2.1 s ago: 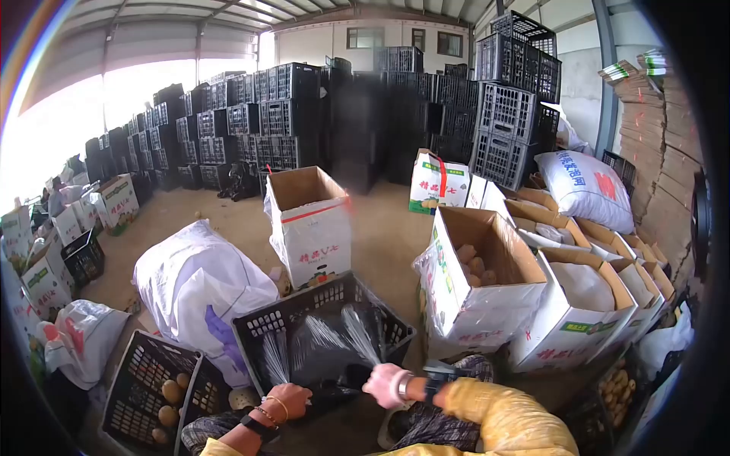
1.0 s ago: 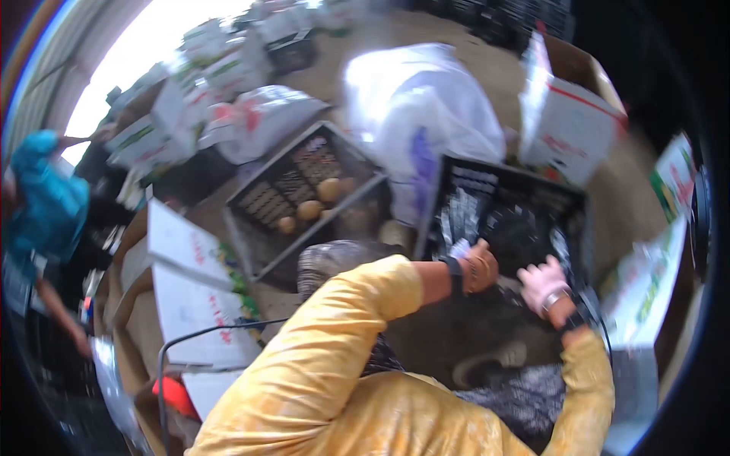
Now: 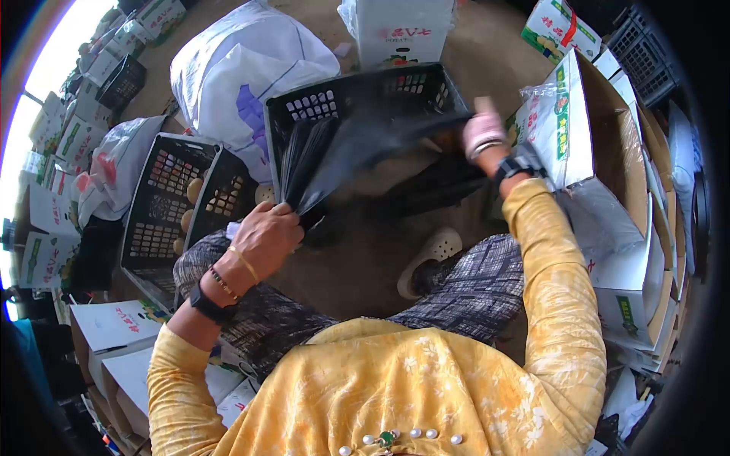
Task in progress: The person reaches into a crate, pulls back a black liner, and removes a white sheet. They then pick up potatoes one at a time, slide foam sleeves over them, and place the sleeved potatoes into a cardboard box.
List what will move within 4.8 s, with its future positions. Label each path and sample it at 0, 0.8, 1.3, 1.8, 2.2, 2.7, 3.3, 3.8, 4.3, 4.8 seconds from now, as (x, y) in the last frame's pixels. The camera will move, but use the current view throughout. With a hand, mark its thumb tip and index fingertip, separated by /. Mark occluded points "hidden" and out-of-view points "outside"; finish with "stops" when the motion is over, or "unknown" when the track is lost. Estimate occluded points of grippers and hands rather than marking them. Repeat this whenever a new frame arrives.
black plastic liner: (371, 160) (390, 147) (392, 120) (379, 152) (378, 164) (387, 138) (386, 167) (394, 150) (371, 152) (379, 138)
white foam net sleeve: (234, 230) hidden hidden hidden hidden (319, 199) (325, 190) (329, 182) hidden hidden
left hand: (292, 245)/(292, 244) (310, 159)/(329, 132) (294, 96)/(303, 83) (279, 96)/(278, 95) (231, 120)/(239, 114) (317, 198)/(330, 193) (235, 223)/(246, 217) (313, 179)/(330, 178) (261, 103)/(262, 97) (274, 83)/(284, 69)
right hand: (463, 132)/(466, 129) (482, 110)/(493, 113) (467, 70)/(485, 70) (452, 96)/(450, 107) (492, 96)/(487, 89) (446, 172)/(422, 161) (512, 261)/(513, 260) (520, 189)/(507, 180) (465, 97)/(469, 68) (459, 46)/(459, 44)

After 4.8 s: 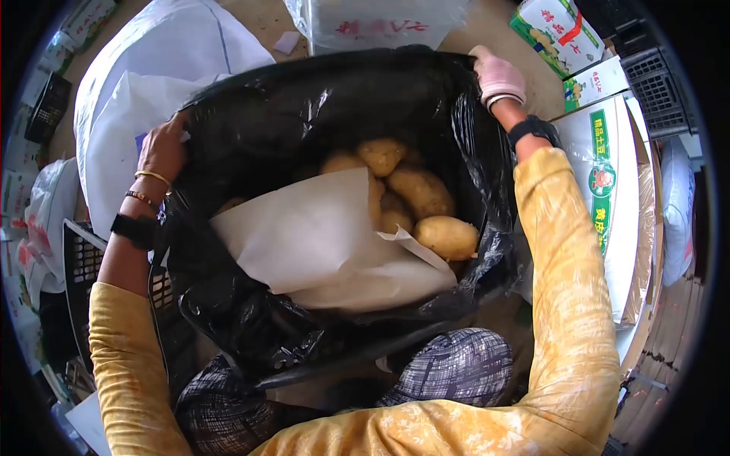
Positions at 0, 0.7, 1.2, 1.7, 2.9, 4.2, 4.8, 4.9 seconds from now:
black plastic liner: (342, 205) (337, 230) (323, 235) (362, 151) (362, 151) (362, 151) (343, 209) (344, 213)
white paper sheet: (325, 242) (325, 242) (325, 242) (325, 242) (286, 219) hidden hidden hidden
white foam net sleeve: hidden hidden hidden hidden hidden (386, 432) (254, 411) (258, 417)
left hand: (174, 138)/(187, 109) (147, 224)/(158, 197) (203, 358)/(201, 360) (198, 312)/(200, 306) (206, 181)/(226, 137) (377, 439)/(376, 426) (245, 404)/(249, 394) (250, 417)/(252, 405)
right hand: (477, 61)/(474, 57) (481, 202)/(478, 196) (332, 393)/(308, 361) (359, 423)/(353, 415) (435, 383)/(464, 367) (539, 399)/(557, 382) (333, 384)/(325, 374) (329, 397)/(326, 389)

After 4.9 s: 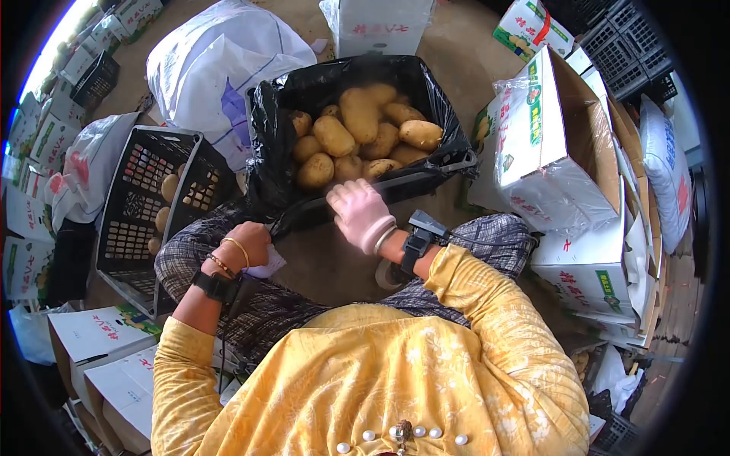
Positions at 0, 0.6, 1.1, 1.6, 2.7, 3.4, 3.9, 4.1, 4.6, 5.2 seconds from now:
long yellow potato: (359, 114) (358, 112) (351, 114) (407, 140) (437, 180) (435, 200) hidden hidden hidden hidden
white foam net sleeve: (267, 263) (237, 125) (275, 134) (391, 106) (452, 184) (457, 205) hidden hidden hidden hidden
smooth oval potato: (333, 136) (333, 136) (333, 136) (333, 136) (333, 136) (333, 136) (333, 136) (333, 136) (333, 136) (376, 126)
left hand: (260, 257)/(264, 250) (238, 115)/(243, 100) (282, 103)/(283, 101) (398, 117)/(397, 119) (440, 179)/(444, 174) (430, 202)/(441, 194) (355, 159)/(354, 157) (347, 156)/(343, 156) (366, 142)/(377, 138) (391, 134)/(393, 100)
right hand: (336, 211)/(335, 201) (320, 144)/(338, 120) (369, 90)/(344, 99) (438, 153)/(458, 114) (451, 196)/(466, 164) (497, 193)/(464, 166) (492, 120)/(496, 105) (418, 143)/(416, 132) (422, 100)/(427, 82) (439, 112)/(427, 116)

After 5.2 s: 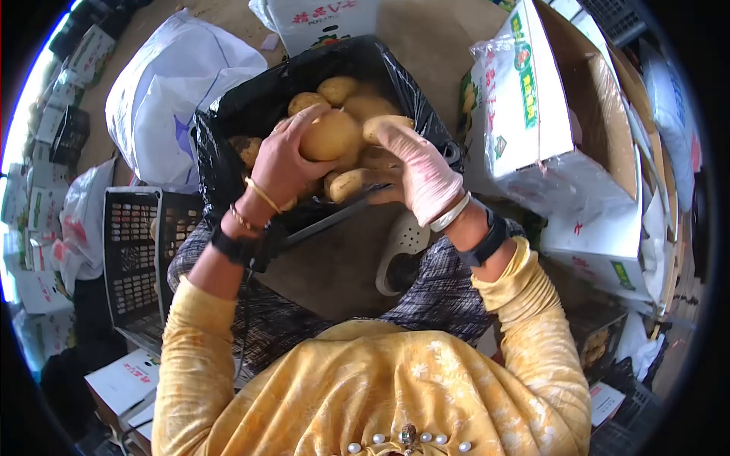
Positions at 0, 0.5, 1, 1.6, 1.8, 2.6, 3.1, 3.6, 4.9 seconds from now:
smooth oval potato: (331, 137) (358, 151) (354, 161) (423, 123) (385, 146) (397, 133) (352, 140) (317, 116) (398, 151)
left hand: (331, 167)/(326, 119) (336, 170)/(328, 109) (334, 172)/(329, 141) (356, 244)/(360, 240) (339, 179)/(333, 160) (409, 265)/(409, 260) (199, 117)/(198, 109) (211, 164)/(201, 162) (175, 104)/(187, 80)
right hand: (379, 134)/(372, 132) (362, 141)/(359, 112) (342, 173)/(350, 127) (462, 110)/(414, 97) (408, 131)/(391, 114) (412, 112)/(396, 113) (350, 119)/(353, 108) (306, 99)/(327, 99) (420, 146)/(403, 113)

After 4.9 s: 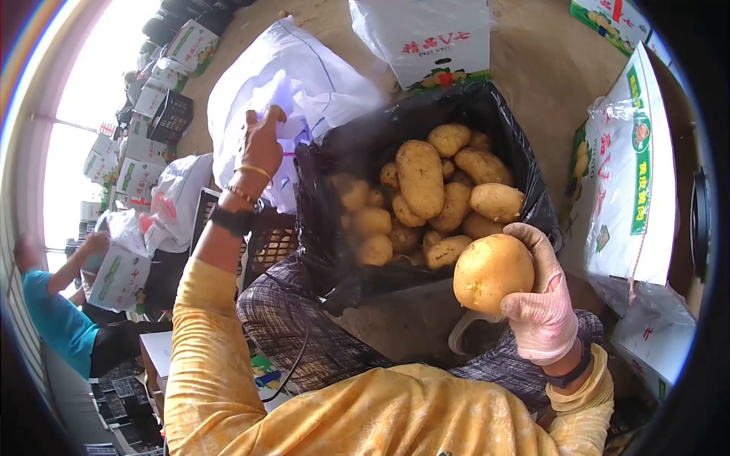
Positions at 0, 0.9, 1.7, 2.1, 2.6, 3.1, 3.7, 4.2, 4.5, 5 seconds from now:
smooth oval potato: (494, 274) (485, 263) (466, 331) (432, 346) (442, 314) (462, 275) (448, 301) (449, 345) (663, 300) (675, 267)
white foam net sleeve: hidden hidden (409, 313) (384, 322) (398, 293) (430, 273) (441, 307) (454, 344) (655, 312) (672, 273)
white foam net sleeve: hidden hidden hidden hidden (404, 260) (404, 260) (404, 260) (404, 260) (404, 260) (423, 215)
bunch of foam net sleeves: (271, 100) (408, 228) stops
left hand: (271, 143)/(283, 120) (290, 152)/(290, 147) (375, 414)/(397, 395) (340, 439)/(380, 409) (367, 359)/(397, 333) (404, 339)/(408, 326) (392, 336)/(390, 344) (448, 325)/(446, 335) (483, 320)/(481, 310) (426, 230)/(423, 227)
right hand: (509, 306)/(510, 227) (507, 281)/(502, 226) (420, 446)/(495, 392) (376, 440)/(408, 442) (387, 404)/(430, 343) (428, 356)/(469, 295) (471, 366)/(471, 305) (471, 419)/(462, 326) (656, 373)/(655, 336) (494, 206)/(499, 168)

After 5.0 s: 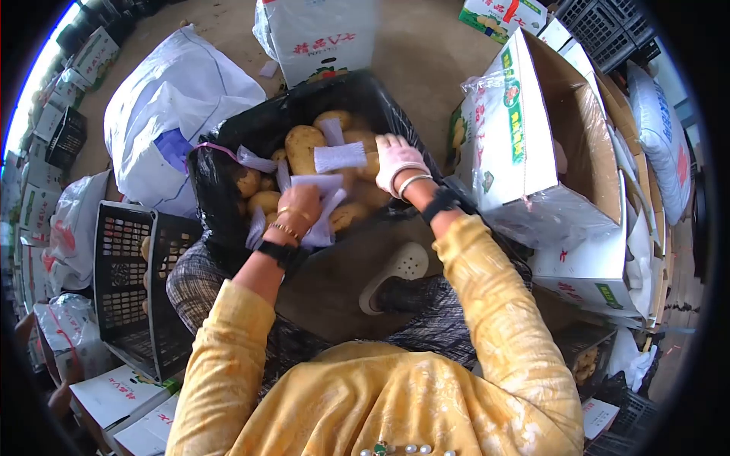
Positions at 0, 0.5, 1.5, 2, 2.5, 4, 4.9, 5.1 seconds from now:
smooth oval potato: (564, 175) (567, 158) hidden hidden hidden hidden hidden hidden
white foam net sleeve: (563, 181) (567, 158) hidden hidden hidden hidden hidden hidden
oblong yellow potato: (382, 157) (390, 166) (383, 235) (379, 288) (622, 144) hidden hidden hidden
white foam net sleeve: (317, 184) (322, 188) (354, 246) (385, 291) (622, 150) hidden hidden hidden
large yellow potato: hidden hidden hidden (379, 194) (379, 194) (345, 179) (389, 240) (389, 242)
white foam net sleeve: (340, 157) (340, 157) (340, 157) (340, 157) (345, 165) (235, 183) (315, 213) (325, 224)
left hand: (322, 197)/(318, 197) (326, 212)/(326, 202) (357, 270)/(362, 258) (323, 227)/(346, 233) (336, 161)/(331, 144) (225, 191)/(224, 182) (309, 230)/(321, 204) (316, 242)/(318, 218)
right hand: (381, 168)/(381, 136) (386, 181)/(405, 154) (369, 286)/(395, 215) (436, 303)/(399, 230) (621, 157)/(638, 144) (333, 190)/(349, 175) (393, 289)/(406, 203) (378, 299)/(407, 206)

